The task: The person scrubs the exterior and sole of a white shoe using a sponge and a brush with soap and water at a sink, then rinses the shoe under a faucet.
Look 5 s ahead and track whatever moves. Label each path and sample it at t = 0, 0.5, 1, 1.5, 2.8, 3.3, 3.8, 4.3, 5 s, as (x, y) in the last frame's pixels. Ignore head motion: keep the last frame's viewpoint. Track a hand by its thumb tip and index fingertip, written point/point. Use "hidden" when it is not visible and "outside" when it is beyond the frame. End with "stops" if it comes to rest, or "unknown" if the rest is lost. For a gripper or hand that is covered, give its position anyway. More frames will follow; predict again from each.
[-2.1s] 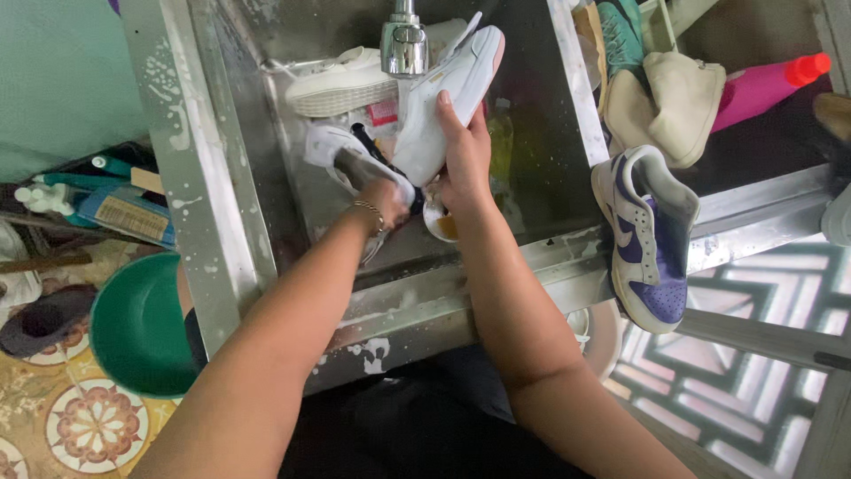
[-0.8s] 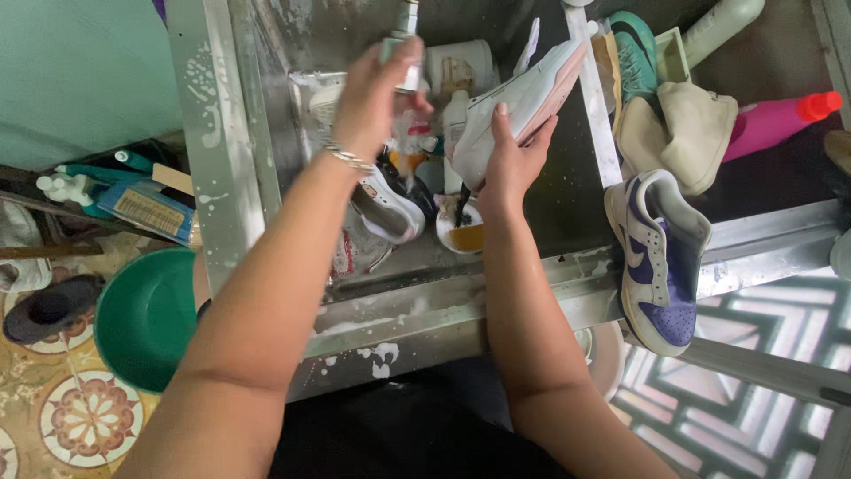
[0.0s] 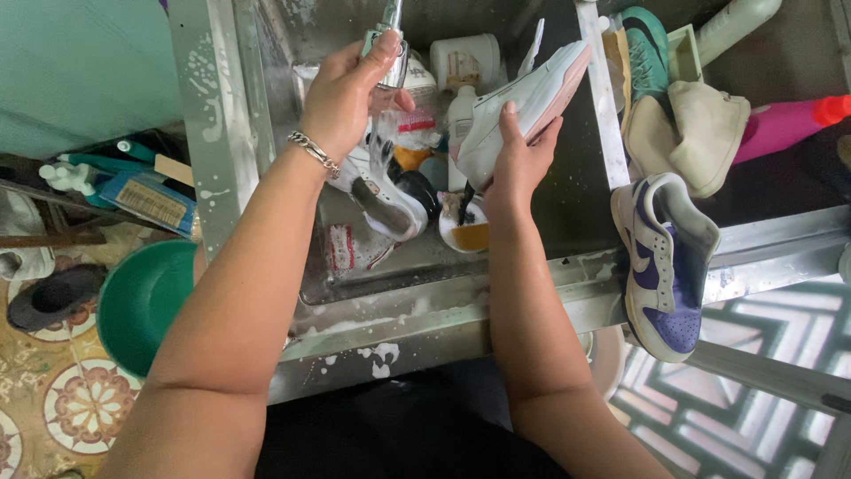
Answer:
white sneaker with pink sole: (519, 109) (515, 113) (512, 118) (497, 123) (380, 117) (337, 72) (297, 110) (352, 206) (377, 206)
white sneaker with dark gray insole: (374, 193) (370, 186) (376, 148) (372, 150) hidden hidden hidden hidden (359, 154)
black scrub brush: (464, 205) (464, 205) (464, 205) (464, 205) hidden (467, 188) (526, 201) (475, 238) (424, 248)
left hand: (393, 34)/(387, 74) (394, 187)/(377, 195) (394, 187)/(381, 169) (390, 203)/(384, 204) (346, 84)/(358, 114) (360, 108)/(307, 58) (263, 104)/(290, 84) (319, 200)/(343, 186) (351, 195)/(373, 191)
right hand: (513, 104)/(562, 120) (505, 103)/(555, 118) (503, 105)/(550, 120) (487, 92)/(524, 112) (431, 138)/(430, 150) (465, 197)/(471, 182) (552, 257)/(547, 222) (499, 267)/(505, 218) (438, 263)/(439, 245)

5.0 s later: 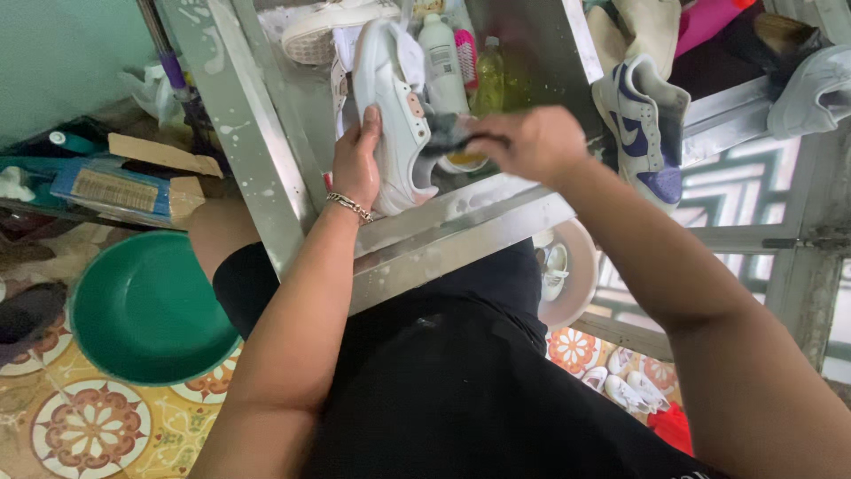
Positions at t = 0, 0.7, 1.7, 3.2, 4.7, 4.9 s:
white sneaker with pink sole: (392, 117) (401, 117) (414, 116) (418, 116) (406, 112) (400, 107)
black scrub brush: (459, 134) (462, 142) (454, 165) (483, 130) (465, 197) (453, 200)
left hand: (372, 103)/(381, 109) (390, 100)/(397, 112) (401, 98)/(403, 109) (406, 100)/(411, 108) (391, 115)/(387, 94) (385, 119)/(368, 86)
right hand: (467, 154)/(462, 140) (470, 160)/(467, 145) (471, 176)/(465, 155) (489, 157)/(482, 140) (474, 205)/(469, 204) (461, 198)/(461, 211)

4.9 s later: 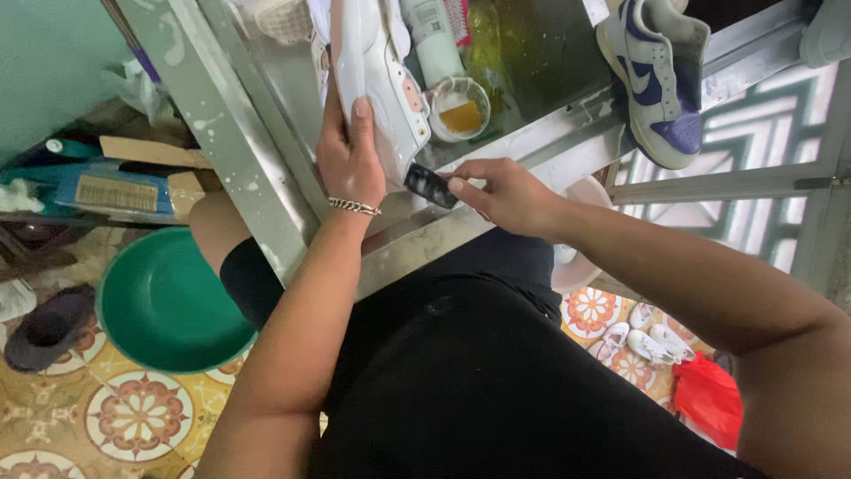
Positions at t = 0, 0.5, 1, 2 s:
black scrub brush: (439, 188) (431, 185) (443, 138) (421, 163)
left hand: (360, 106)/(341, 70) (368, 102)/(350, 73) (369, 102)/(349, 87) (361, 98)/(338, 77)
right hand: (452, 181)/(454, 194) (440, 168)/(439, 190) (446, 138)/(448, 153) (439, 151)/(437, 169)

